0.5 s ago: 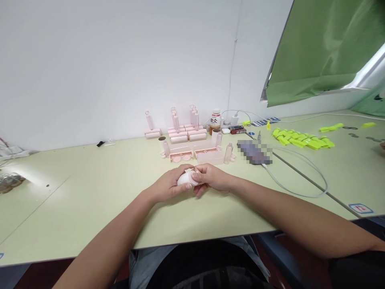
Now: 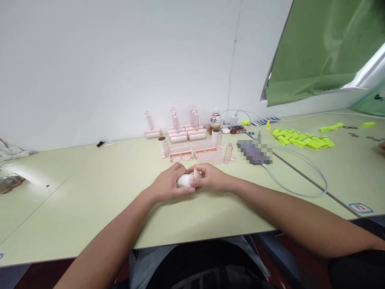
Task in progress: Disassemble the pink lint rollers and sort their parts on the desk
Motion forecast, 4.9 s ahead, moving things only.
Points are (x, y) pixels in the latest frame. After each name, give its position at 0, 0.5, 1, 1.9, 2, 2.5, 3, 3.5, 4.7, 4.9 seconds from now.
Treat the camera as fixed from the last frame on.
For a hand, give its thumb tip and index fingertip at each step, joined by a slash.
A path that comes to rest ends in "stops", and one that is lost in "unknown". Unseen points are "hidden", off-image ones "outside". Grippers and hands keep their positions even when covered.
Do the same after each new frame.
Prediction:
white adhesive roll: (185, 181) (186, 176) (183, 174) (185, 172) (185, 172) (172, 164) (168, 162) (172, 164) (176, 170) (178, 171)
pink lint roller frame: (196, 177) (197, 173) (194, 172) (193, 171) (193, 170) (180, 167) (176, 164) (180, 167) (184, 173) (185, 174)
clear pink roller handle: (228, 153) (228, 153) (228, 153) (228, 153) (228, 153) (228, 153) (229, 151) (191, 171) (196, 173) (197, 174)
left hand: (196, 190)/(190, 181) (195, 186)/(188, 175) (194, 182)/(184, 178) (195, 180)/(183, 177) (194, 179)/(183, 176) (180, 161)/(178, 158) (175, 156)/(176, 161) (180, 160)/(179, 157) (186, 168)/(184, 165) (187, 168)/(184, 166)
right hand: (189, 184)/(190, 179) (189, 180)/(187, 172) (189, 175)/(194, 174) (191, 173)/(188, 170) (191, 173)/(187, 169) (225, 140)/(227, 132) (228, 149)/(233, 151) (193, 179)/(188, 173) (194, 176)/(191, 175) (194, 176)/(193, 176)

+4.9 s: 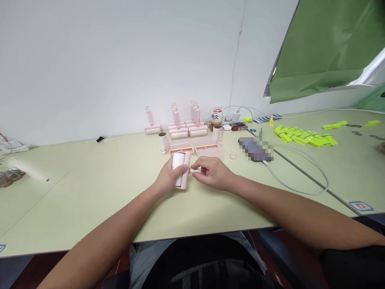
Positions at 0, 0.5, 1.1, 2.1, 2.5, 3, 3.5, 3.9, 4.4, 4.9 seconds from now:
white adhesive roll: (178, 167) (172, 163) (166, 159) (170, 161) (172, 163) (172, 160) (166, 157) (153, 138) (186, 146) (195, 156)
pink lint roller frame: (185, 170) (180, 165) (175, 160) (178, 163) (180, 163) (180, 161) (177, 159) (164, 141) (182, 153) (190, 160)
clear pink roller handle: (198, 170) (197, 167) (193, 156) (195, 161) (197, 160) (197, 157) (192, 161) (175, 161) (177, 161) (183, 165)
pink hanging loop cap: (233, 155) (228, 142) (219, 149) (215, 160) (216, 159) (217, 155) (203, 164) (182, 171) hidden hidden
translucent pink roller cover: (210, 153) (210, 153) (210, 153) (210, 153) (210, 153) (210, 153) (210, 153) (206, 156) (207, 155) (202, 146)
left hand: (187, 165)/(184, 162) (185, 162)/(179, 158) (178, 156)/(175, 154) (182, 159)/(178, 157) (185, 160)/(180, 159) (181, 157)/(181, 158) (185, 169)/(188, 158) (175, 152)/(175, 155) (184, 161)/(181, 163) (187, 169)/(185, 169)
right hand: (194, 173)/(193, 173) (218, 143)/(220, 145) (215, 146)/(226, 147) (209, 144)/(200, 150) (210, 145)/(209, 152) (210, 143)/(209, 148) (197, 155)/(197, 155) (206, 152)/(205, 152) (208, 159)/(203, 148) (205, 151)/(202, 141)

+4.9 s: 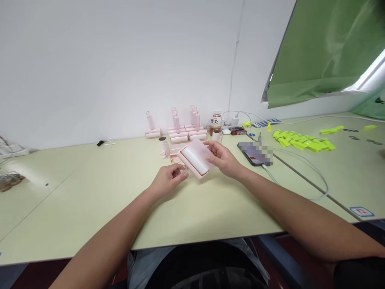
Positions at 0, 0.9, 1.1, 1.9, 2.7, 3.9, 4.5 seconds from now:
clear pink roller handle: (183, 170) (183, 172) (183, 173) (176, 187) (187, 154) (194, 151) (194, 151)
pink hanging loop cap: hidden hidden hidden (166, 201) (185, 141) (196, 133) (196, 133)
translucent pink roller cover: (202, 152) (198, 160) (197, 162) (195, 162) (192, 175) stops
left hand: (187, 174)/(185, 173) (187, 176)/(187, 171) (188, 176)/(186, 171) (190, 175)/(185, 171) (178, 162)/(177, 160) (178, 159)/(183, 174) (178, 159)/(182, 175)
right hand: (205, 156)/(202, 146) (201, 168)/(195, 150) (199, 171)/(194, 151) (195, 165)/(194, 151) (196, 165)/(192, 164) (199, 162)/(194, 169) (198, 162)/(194, 169)

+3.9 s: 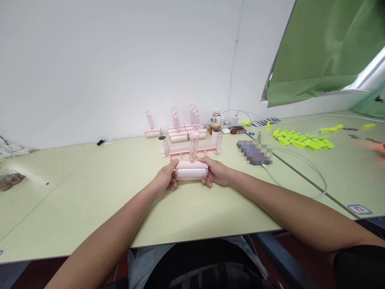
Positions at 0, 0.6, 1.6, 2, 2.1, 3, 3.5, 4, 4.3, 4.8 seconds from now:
pink lint roller frame: (192, 165) (192, 166) (192, 165) (191, 166) (190, 170) (144, 132) (153, 133) stops
clear pink roller handle: (193, 149) (193, 150) (194, 150) (191, 151) (187, 153) (139, 119) (148, 122) stops
pink hanging loop cap: (196, 132) (196, 132) (197, 132) (192, 135) (186, 139) (136, 111) (146, 114) stops
translucent pink roller cover: (192, 173) (192, 174) (192, 174) (191, 174) (189, 179) (145, 136) (154, 137) stops
white adhesive roll: (164, 144) (164, 144) (164, 144) (164, 144) (164, 144) (164, 144) (164, 144) (164, 144) (162, 143) (170, 126)
left hand: (177, 158)/(182, 173) (178, 158)/(182, 174) (178, 158)/(182, 173) (179, 160)/(178, 163) (183, 163)/(180, 156) (143, 127)/(140, 126) (152, 130)/(149, 128) (155, 127)/(151, 127) (169, 138)/(162, 138) (162, 124)/(159, 125)
right hand: (198, 161)/(193, 168) (198, 161)/(194, 168) (198, 161)/(194, 167) (197, 162)/(194, 168) (195, 165)/(193, 171) (189, 173)/(187, 174) (188, 175)/(187, 177) (188, 175)/(187, 177) (188, 176)/(187, 178) (190, 168)/(187, 165)

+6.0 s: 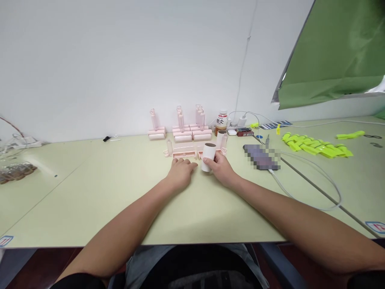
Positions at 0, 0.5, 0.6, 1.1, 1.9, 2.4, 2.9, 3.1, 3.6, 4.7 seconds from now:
white adhesive roll: (208, 157) (204, 162) (204, 163) (201, 170) (200, 172) (199, 172) (201, 171) (205, 176) (210, 173) (208, 167)
round pink end cap: hidden (190, 172) (190, 173) (181, 153) (193, 159) (192, 160) (195, 157) (199, 161) (205, 158) (206, 152)
left hand: (191, 169)/(196, 168) (192, 175)/(194, 166) (192, 175)/(195, 169) (184, 151)/(184, 153) (192, 160)/(194, 159) (185, 154)/(191, 153) (180, 153)/(190, 147) (188, 158)/(199, 156) (193, 163)/(199, 152) (187, 157)/(185, 164)
right hand: (203, 159)/(204, 157) (199, 164)/(201, 161) (199, 165)/(201, 162) (197, 171)/(195, 164) (196, 176)/(192, 167) (195, 175)/(192, 168) (197, 171)/(195, 166) (197, 173)/(196, 167) (205, 168)/(200, 163) (203, 157)/(201, 154)

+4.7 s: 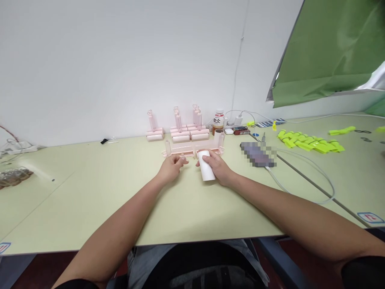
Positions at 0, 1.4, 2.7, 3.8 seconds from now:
white adhesive roll: (206, 165) (202, 158) (204, 155) (197, 164)
round pink end cap: (203, 151) (216, 153) (216, 153) hidden
round pink end cap: (183, 161) (187, 162) (192, 156) (186, 170)
pink lint roller frame: (183, 154) (183, 154) (182, 154) (181, 168)
left hand: (185, 157)/(183, 164) (188, 160)/(186, 163) (172, 162)/(174, 153) (184, 163)/(178, 161)
right hand: (201, 156)/(199, 153) (205, 153)/(209, 150) (209, 151)/(211, 150) (200, 156)/(201, 156)

